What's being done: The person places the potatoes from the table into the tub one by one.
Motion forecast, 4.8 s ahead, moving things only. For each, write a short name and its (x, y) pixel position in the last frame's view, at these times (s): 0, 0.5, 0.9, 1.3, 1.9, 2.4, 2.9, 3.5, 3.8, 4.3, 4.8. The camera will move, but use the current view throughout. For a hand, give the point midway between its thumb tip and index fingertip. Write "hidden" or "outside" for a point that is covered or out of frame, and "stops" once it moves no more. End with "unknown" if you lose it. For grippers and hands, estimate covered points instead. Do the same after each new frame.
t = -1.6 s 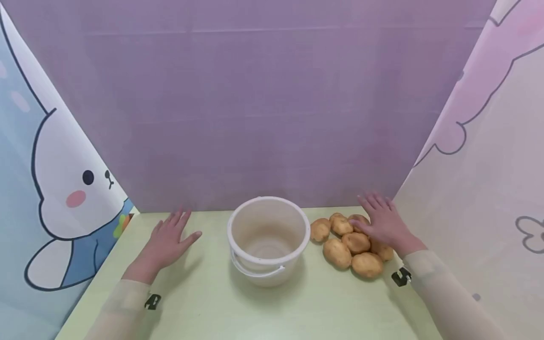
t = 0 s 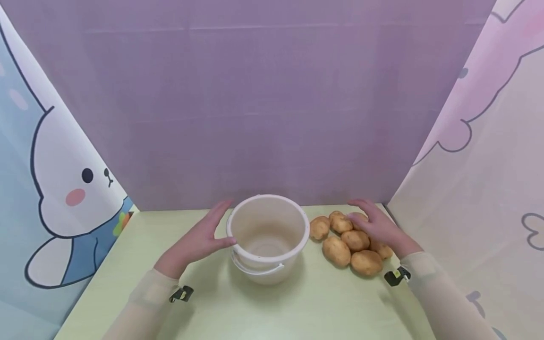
oval brown potato: (382, 248) (382, 248) (382, 248) (382, 248) (382, 248) (382, 248) (378, 241) (377, 240) (377, 239) (380, 230) (362, 220)
left hand: (233, 220) (241, 221) stops
right hand: (348, 209) (349, 213) (349, 214) (353, 216) (371, 226) (375, 232) (373, 234) (371, 235) (373, 235) (374, 226) (358, 216)

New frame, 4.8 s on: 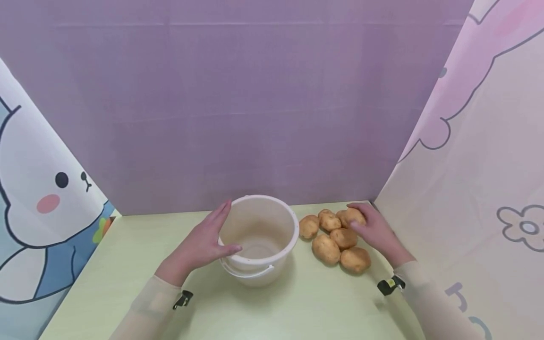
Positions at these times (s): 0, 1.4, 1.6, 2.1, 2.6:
oval brown potato: (354, 218) (303, 197) (293, 199) (274, 205) (263, 210)
right hand: (348, 214) (294, 197) (283, 199) (264, 206) (253, 212)

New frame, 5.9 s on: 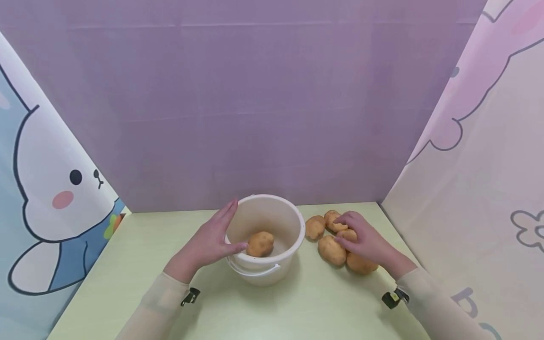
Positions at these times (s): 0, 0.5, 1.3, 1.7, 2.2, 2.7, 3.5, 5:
smooth golden potato: (361, 263) (361, 263) (361, 263) (360, 260) (360, 259) (360, 255) (350, 242) (302, 210)
right hand: (334, 233) (347, 249) (351, 258) (350, 262) (350, 260) (350, 257) (337, 242) (292, 215)

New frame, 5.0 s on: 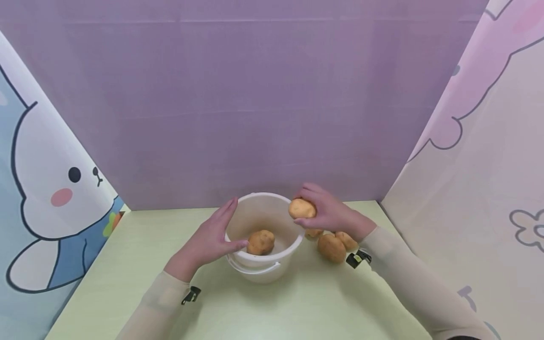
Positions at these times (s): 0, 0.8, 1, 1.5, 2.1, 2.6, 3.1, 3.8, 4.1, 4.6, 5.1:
smooth golden potato: (303, 209) (283, 209) (278, 210) (271, 218) (269, 222) (269, 223) (258, 252) stops
right hand: (292, 214) (273, 215) (269, 216) (262, 223) (259, 229) (260, 231) (262, 227) (285, 215) (300, 215) (314, 231) (316, 241)

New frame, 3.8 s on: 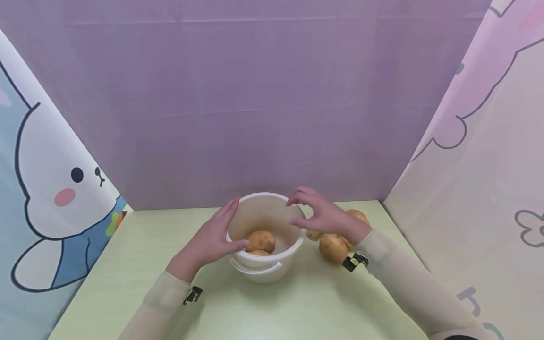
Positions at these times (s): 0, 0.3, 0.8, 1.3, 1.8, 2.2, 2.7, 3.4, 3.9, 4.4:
large tan potato: (333, 248) (333, 248) (333, 248) (333, 248) (333, 248) (330, 245) (329, 246) (327, 245) (328, 242) (328, 236)
right hand: (287, 215) (302, 215) (316, 231) (318, 241) (319, 244) (319, 247) (319, 250) (318, 246) (318, 242) (318, 236)

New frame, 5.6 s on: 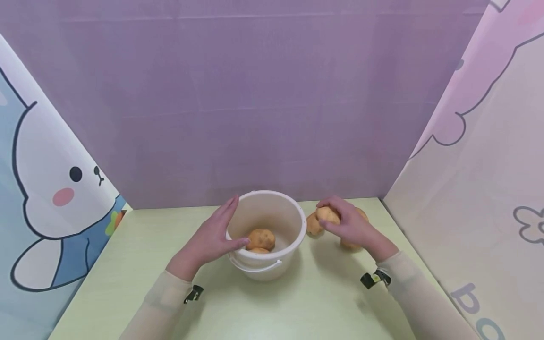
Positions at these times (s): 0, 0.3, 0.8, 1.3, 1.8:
large tan potato: (327, 216) (325, 211) (317, 205) (305, 202) (292, 201)
right hand: (317, 216) (315, 212) (306, 206) (293, 205) (280, 204)

